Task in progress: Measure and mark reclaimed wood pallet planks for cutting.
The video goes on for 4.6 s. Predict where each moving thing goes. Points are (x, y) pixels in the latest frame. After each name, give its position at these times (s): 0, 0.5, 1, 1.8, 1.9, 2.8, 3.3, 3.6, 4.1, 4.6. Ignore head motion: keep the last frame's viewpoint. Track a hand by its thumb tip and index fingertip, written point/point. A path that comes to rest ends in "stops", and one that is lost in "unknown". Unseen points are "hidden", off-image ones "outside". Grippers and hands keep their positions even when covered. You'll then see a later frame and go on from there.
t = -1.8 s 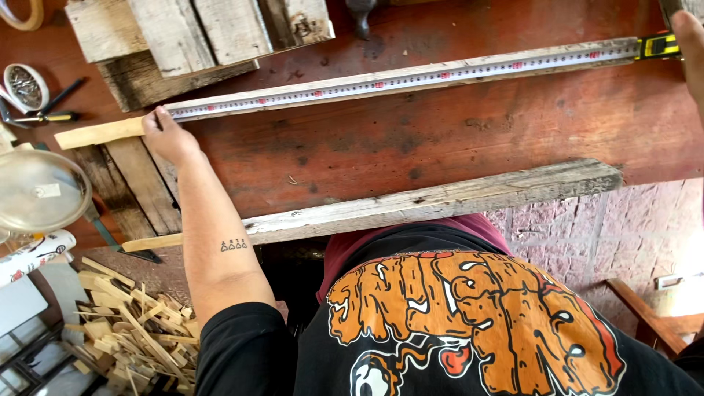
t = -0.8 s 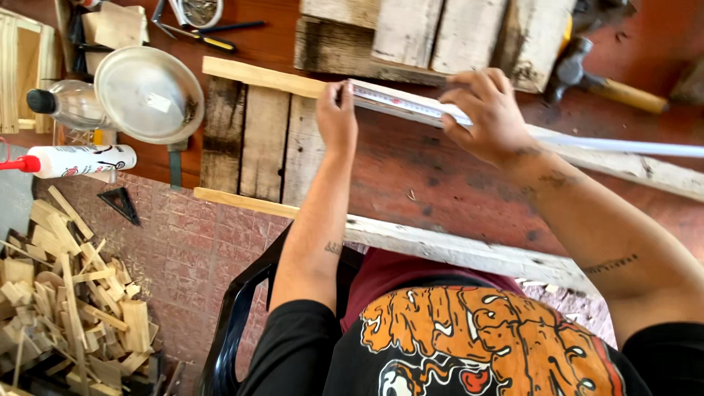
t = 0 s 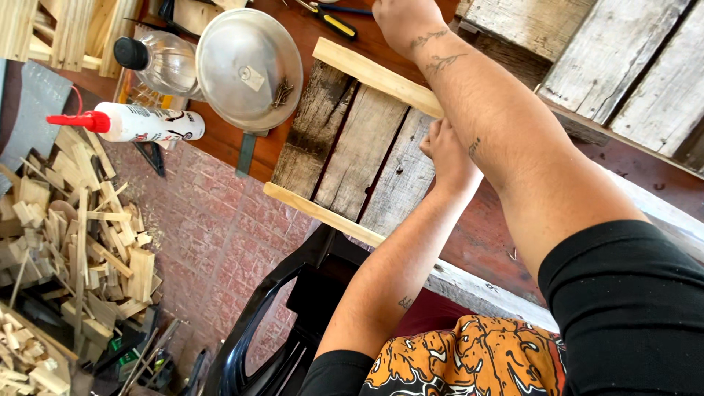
yellow and black tape measure: (552, 163) (547, 156) outside outside outside outside outside outside outside outside
blue pencil: (350, 10) (674, 116) outside hidden hidden hidden hidden hidden hidden hidden
left hand: (472, 137)/(473, 134) (484, 121)/(474, 120) (451, 120)/(441, 122) (442, 116)/(442, 122) (446, 117)/(446, 123) (463, 123)/(464, 126) (464, 123)/(464, 128) (449, 120)/(446, 122) (451, 120)/(448, 125) (458, 125)/(457, 129)
right hand: (398, 21)/(392, 16) (600, 77)/(588, 76) outside outside outside outside outside outside outside outside

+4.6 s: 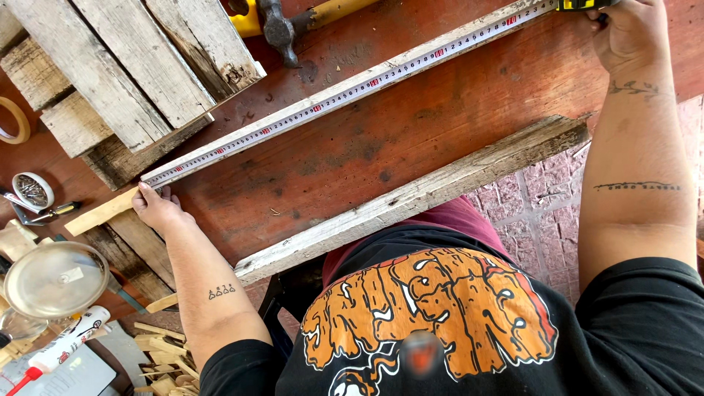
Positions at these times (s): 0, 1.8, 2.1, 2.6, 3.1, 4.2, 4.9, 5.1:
yellow and black tape measure: (583, 4) (313, 102) (259, 129) (245, 131) (244, 131) (242, 133) (240, 134) (232, 138)
blue pencil: hidden (475, 24) (276, 121) (268, 112) (257, 108) (255, 112) (250, 111) (249, 112)
left hand: (141, 186)/(148, 185) (143, 181)/(154, 182) (141, 184)/(151, 184) (131, 185)/(141, 184) (132, 184)/(141, 184) (159, 176)/(152, 175) (243, 163)/(226, 144) (235, 161)/(221, 143)
right hand: (595, 12)/outside (477, 17)/(463, 30) (253, 145)/(247, 146) (241, 125)/(239, 128) (234, 125)/(234, 128) (233, 127)/(232, 132) (227, 127)/(227, 130) (227, 129)/(226, 130)

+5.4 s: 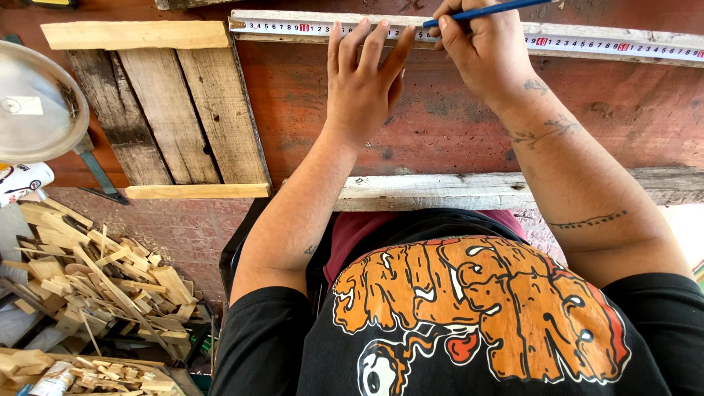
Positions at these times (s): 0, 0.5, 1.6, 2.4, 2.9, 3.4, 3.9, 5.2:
yellow and black tape measure: (422, 34) (420, 33) (422, 34) (422, 34) (423, 34) (426, 33) (425, 32) (488, 37)
blue pencil: (492, 10) (487, 11) (499, 23) (500, 21) (495, 23) (500, 19) (499, 19) (662, 11)
left hand: (396, 63)/(412, 32) (396, 68)/(413, 29) (391, 69)/(411, 29) (389, 71)/(411, 28) (390, 74)/(412, 28) (389, 75)/(411, 29) (388, 75)/(411, 28) (397, 70)/(413, 27)
right hand: (445, 18)/(438, 22) (444, 17)/(436, 22) (445, 19)/(438, 22) (447, 16)/(438, 21) (446, 14)/(438, 19) (445, 18)/(439, 21) (444, 17)/(439, 22) (586, 10)/(575, 9)

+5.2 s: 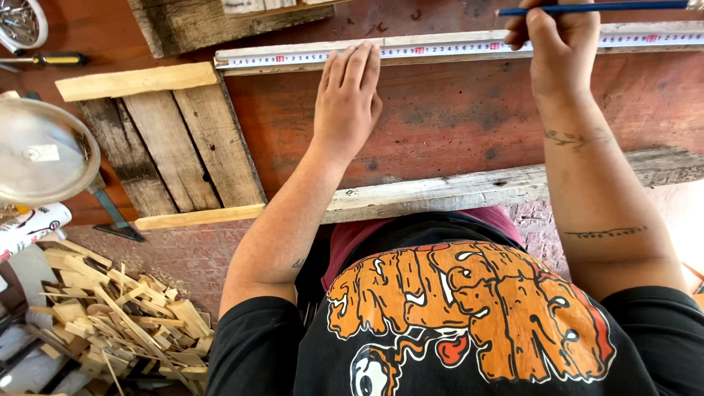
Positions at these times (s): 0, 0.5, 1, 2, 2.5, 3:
yellow and black tape measure: (445, 48) (479, 47) (502, 44) (485, 46) stops
blue pencil: (594, 7) (574, 26) (675, 39) (576, 29) stops
right hand: (528, 14)/(518, 14) (553, 31)/(541, 41) (619, 45)/(605, 43) (595, 23)/(584, 37) stops

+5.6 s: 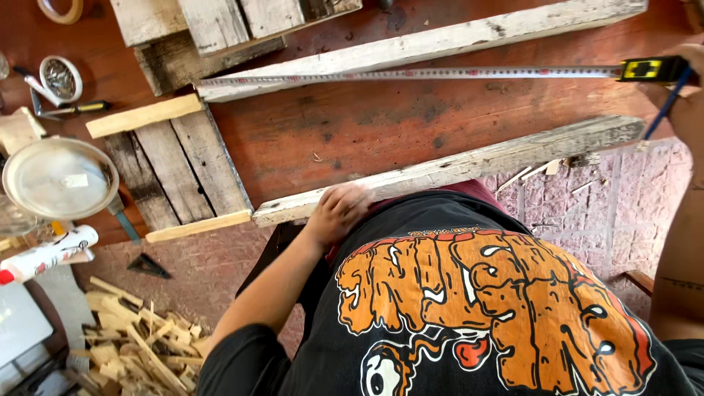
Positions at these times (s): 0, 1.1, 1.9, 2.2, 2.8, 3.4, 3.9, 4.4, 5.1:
yellow and black tape measure: (651, 69) (594, 4) (669, 38) (623, 40) (517, 123) (497, 98) stops
blue pencil: (668, 105) (632, 20) (684, 80) (646, 73) (543, 129) (546, 110) (581, 62) (594, 3) (590, 2)
long weathered pallet plank: (451, 169) (451, 169) (430, 112) (423, 87) (428, 90) (433, 89) (425, 74) (400, 24) (407, 32)
left hand: (360, 206)/(373, 194) (347, 122)/(315, 89) (356, 140)/(367, 116) (351, 123)/(345, 95) (355, 126)/(345, 97) (308, 136)/(305, 111) (278, 124)/(284, 90) (288, 65)/(284, 25) (294, 72)/(287, 35)
right hand: (637, 82)/(659, 60) (576, 30)/outside (651, 49)/(692, 39) (607, 53)/(645, 36) (510, 137)/(522, 111) (522, 102)/(531, 87) (559, 57)/(564, 32) (558, 4)/outside (572, 20)/outside

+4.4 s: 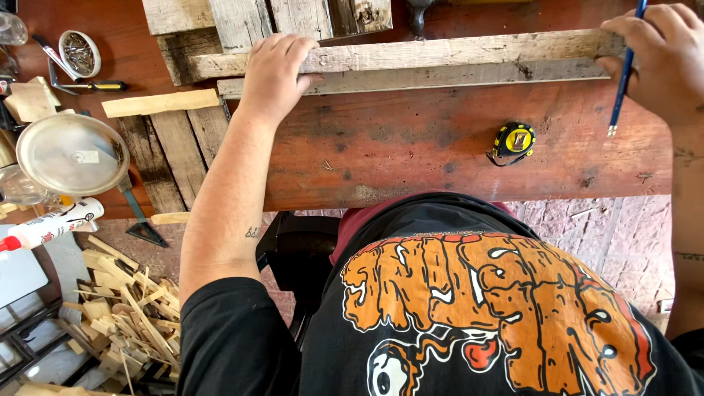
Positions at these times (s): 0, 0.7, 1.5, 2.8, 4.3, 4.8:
blue pencil: (626, 68) (622, 63) (624, 87) (608, 95) (588, 96) hidden
long whitewashed pallet plank: (440, 77) (440, 77) (440, 77) (455, 126) (459, 125) (445, 126)
long weathered pallet plank: (429, 53) (435, 60) (474, 75) (472, 99) (465, 80) (439, 69)
left hand: (312, 82)/(314, 43) (317, 88)/(315, 54) (348, 127)/(341, 61) (338, 150)/(337, 94) (337, 128)/(329, 85) (322, 96)/(317, 75)
right hand: (591, 61)/(605, 23) (602, 77)/(600, 29) (598, 93)/(601, 54) (581, 125)/(584, 57) (564, 100)/(572, 65) unknown

